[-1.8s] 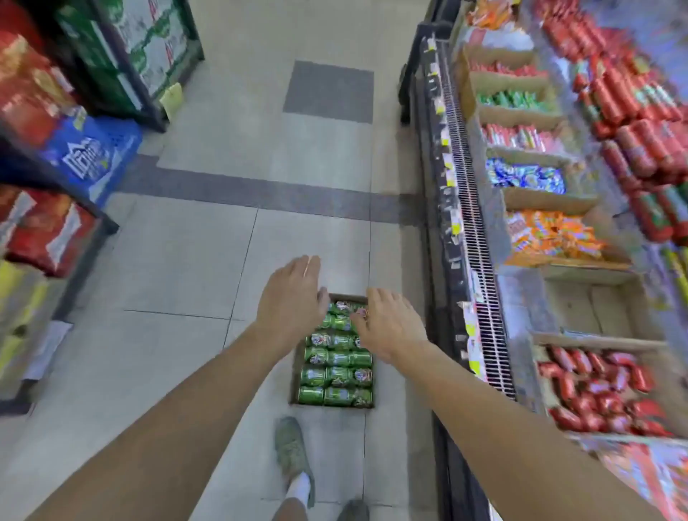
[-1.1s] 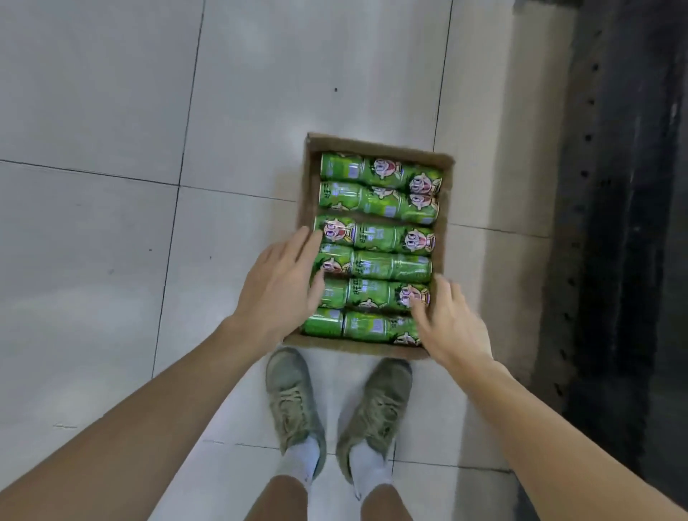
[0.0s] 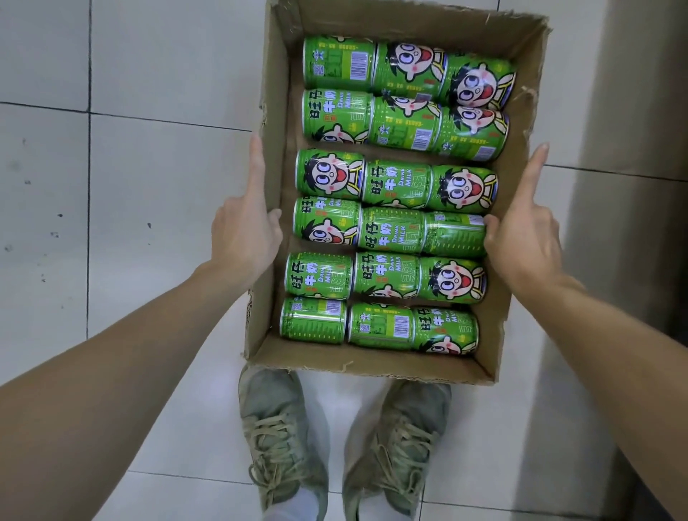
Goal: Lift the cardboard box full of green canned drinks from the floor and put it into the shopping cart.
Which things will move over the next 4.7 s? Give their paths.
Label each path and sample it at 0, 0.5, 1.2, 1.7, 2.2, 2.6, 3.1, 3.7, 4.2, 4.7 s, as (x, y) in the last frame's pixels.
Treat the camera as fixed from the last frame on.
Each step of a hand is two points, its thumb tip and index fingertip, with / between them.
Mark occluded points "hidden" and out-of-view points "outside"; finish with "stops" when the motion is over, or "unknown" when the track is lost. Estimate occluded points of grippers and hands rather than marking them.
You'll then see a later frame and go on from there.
cardboard box of green cans: (391, 193) (390, 195) (366, 279) hidden hidden hidden hidden hidden hidden hidden
green milk drink can: (313, 320) (312, 320) (258, 434) hidden hidden hidden hidden hidden hidden hidden
green milk drink can: (318, 275) (317, 276) (267, 358) hidden hidden hidden hidden hidden hidden hidden
left hand: (274, 206)/(245, 132) (276, 206)/(253, 113) (162, 250)/(117, 105) unknown
right hand: (495, 219)/(552, 149) (506, 228)/(540, 147) (571, 289)/(628, 146) unknown

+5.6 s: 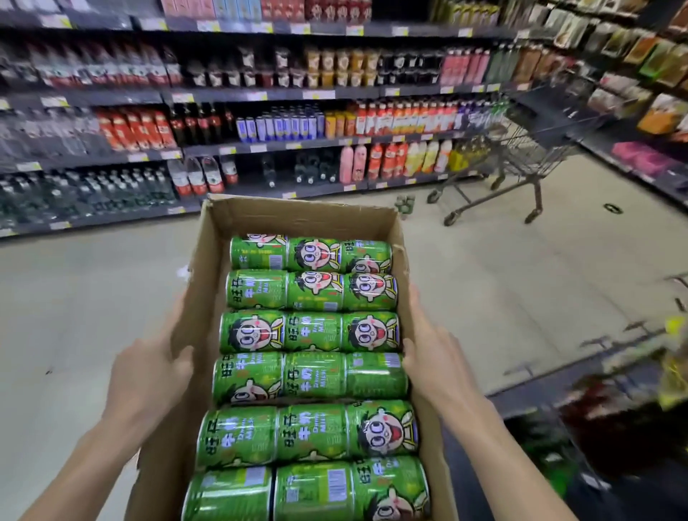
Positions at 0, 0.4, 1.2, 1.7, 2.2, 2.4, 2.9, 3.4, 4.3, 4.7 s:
cardboard box of green cans: (303, 365) (309, 236) (374, 136) (423, 106) (449, 92) (462, 91) (502, 95) (519, 93) (517, 93) (516, 100)
green milk drink can: (228, 495) (259, 283) (334, 132) (391, 101) (419, 81) (431, 78) (476, 82) (497, 83) (496, 79) (497, 85)
green milk drink can: (237, 436) (265, 257) (343, 126) (398, 97) (427, 79) (440, 77) (483, 81) (503, 81) (504, 79) (505, 85)
left hand: (188, 358)/(184, 288) (231, 219)/(232, 171) (336, 113)/(346, 87) (391, 87)/(403, 63) (426, 74)/(438, 52) (440, 73)/(454, 54) (481, 75)/(494, 59) (498, 75)/(510, 58) (501, 76)/(514, 65) (505, 84)/(518, 74)
right hand: (415, 343)/(422, 274) (385, 220)/(391, 172) (421, 136)/(435, 100) (465, 105)/(480, 76) (484, 91)/(502, 68) (494, 88)/(512, 68) (537, 95)/(556, 77) (558, 93)/(573, 74) (546, 92)/(564, 82) (543, 101)/(560, 91)

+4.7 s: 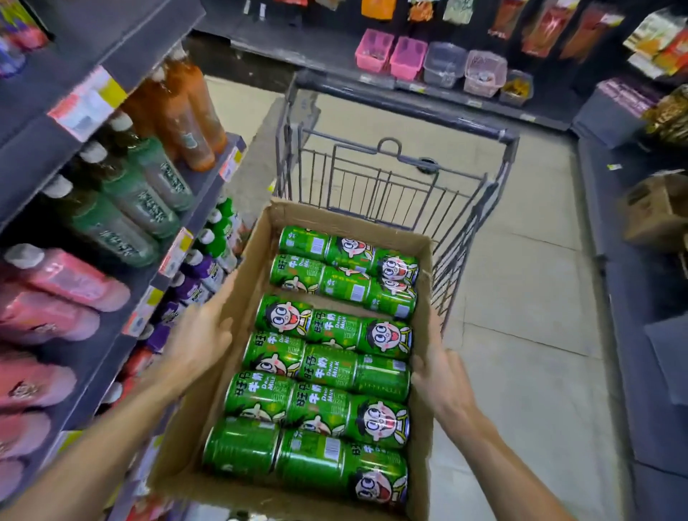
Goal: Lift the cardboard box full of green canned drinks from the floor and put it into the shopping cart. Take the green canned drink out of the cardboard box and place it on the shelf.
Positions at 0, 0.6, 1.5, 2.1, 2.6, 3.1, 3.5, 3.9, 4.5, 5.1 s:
cardboard box of green cans: (317, 357) (326, 333) (332, 346) (329, 350) (335, 353) stops
green milk drink can: (241, 447) (267, 397) (285, 398) (286, 400) (297, 402) stops
green milk drink can: (258, 396) (281, 362) (295, 371) (297, 374) (305, 378) stops
left hand: (229, 322)/(235, 263) (269, 303)/(280, 261) (283, 330)/(290, 297) (282, 348)/(281, 326) (304, 373)/(303, 369) (339, 404)/(326, 395) (318, 448)/(309, 437) (326, 475)/(320, 463) (316, 402)/(306, 396) (292, 392)/(261, 417)
right hand: (417, 362)/(429, 297) (393, 349)/(409, 304) (384, 369)/(399, 330) (375, 374)/(392, 351) (371, 386)/(380, 386) (401, 376)/(399, 369) (381, 384)/(381, 379) (371, 414)/(369, 401) (321, 382)/(312, 376) (291, 388)/(283, 359)

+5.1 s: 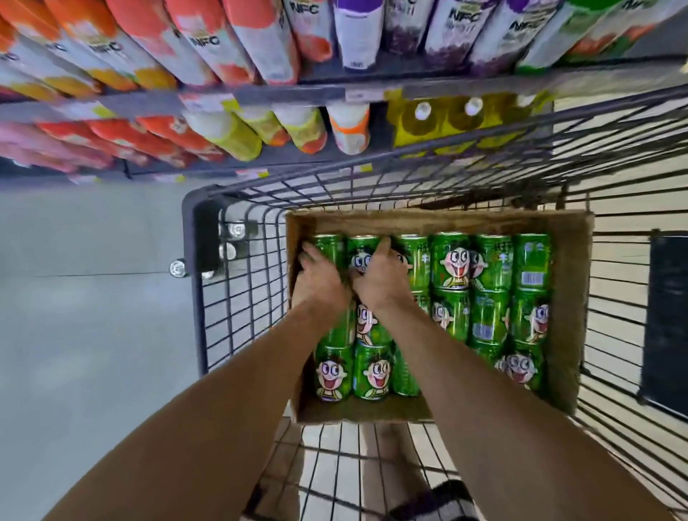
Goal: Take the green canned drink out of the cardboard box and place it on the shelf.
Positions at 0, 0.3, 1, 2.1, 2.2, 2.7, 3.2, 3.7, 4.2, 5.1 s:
green milk drink can: (328, 258) (332, 258) (173, 407) hidden hidden hidden hidden hidden hidden hidden
green milk drink can: (363, 258) (367, 259) (237, 377) hidden hidden hidden hidden hidden hidden hidden
left hand: (347, 272)/(300, 239) (344, 275)/(302, 235) (213, 425)/(172, 392) unknown
right hand: (351, 267)/(389, 235) (354, 272)/(384, 236) (212, 413)/(247, 336) unknown

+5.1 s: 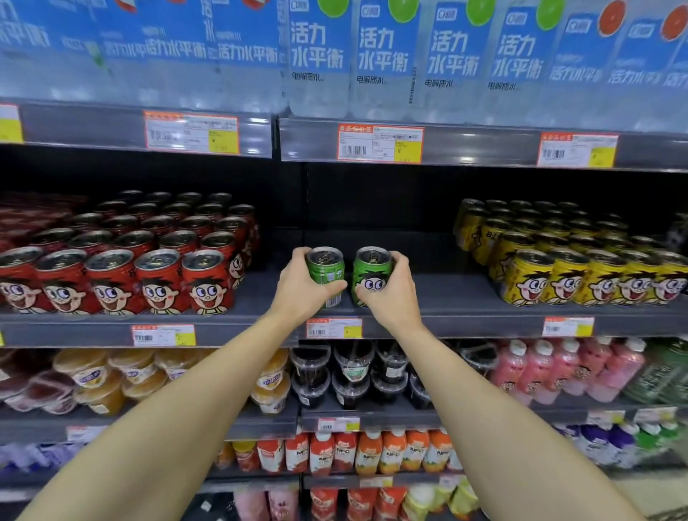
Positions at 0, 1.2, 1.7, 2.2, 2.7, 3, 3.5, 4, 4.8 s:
green milk drink can: (326, 275) (320, 234) (320, 222) stops
green milk drink can: (372, 275) (372, 276) (372, 274) (370, 273) (371, 275) (371, 274) (372, 274) (367, 268) (353, 230)
left hand: (346, 281)/(315, 250) (333, 243)/(306, 227) (332, 232)/(309, 217) (330, 231)/(307, 218) (342, 268)/(328, 263) (344, 287)/(316, 283) (332, 288)/(317, 289) (328, 289)/(318, 287) (328, 287)/(320, 292)
right hand: (358, 288)/(384, 254) (355, 280)/(386, 254) (354, 280)/(387, 254) (353, 280)/(386, 253) (352, 280)/(387, 255) (352, 280)/(387, 255) (352, 279)/(386, 256) (353, 272)/(382, 249) (340, 234)/(365, 216)

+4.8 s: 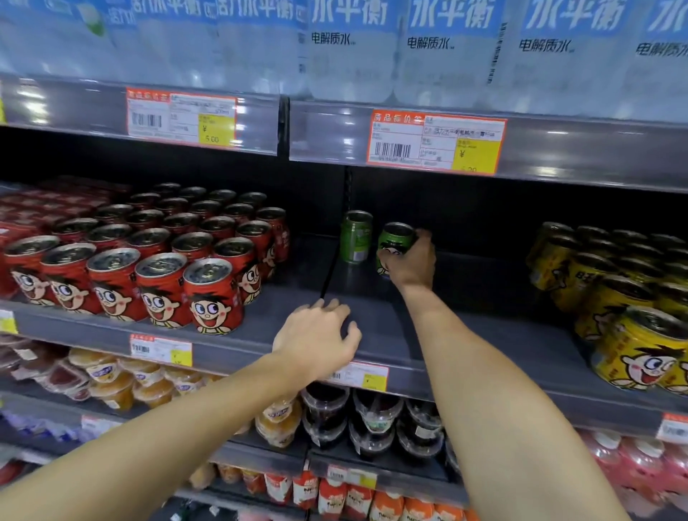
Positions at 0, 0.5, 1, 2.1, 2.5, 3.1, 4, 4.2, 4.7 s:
left hand: (352, 319)/(343, 322) (354, 319)/(346, 318) (351, 322)/(341, 327) (334, 376)/(333, 328) outside/(310, 482) outside unknown
right hand: (379, 251)/(412, 233) (377, 243)/(407, 226) (381, 258)/(400, 241) (352, 383)/(383, 345) outside outside unknown

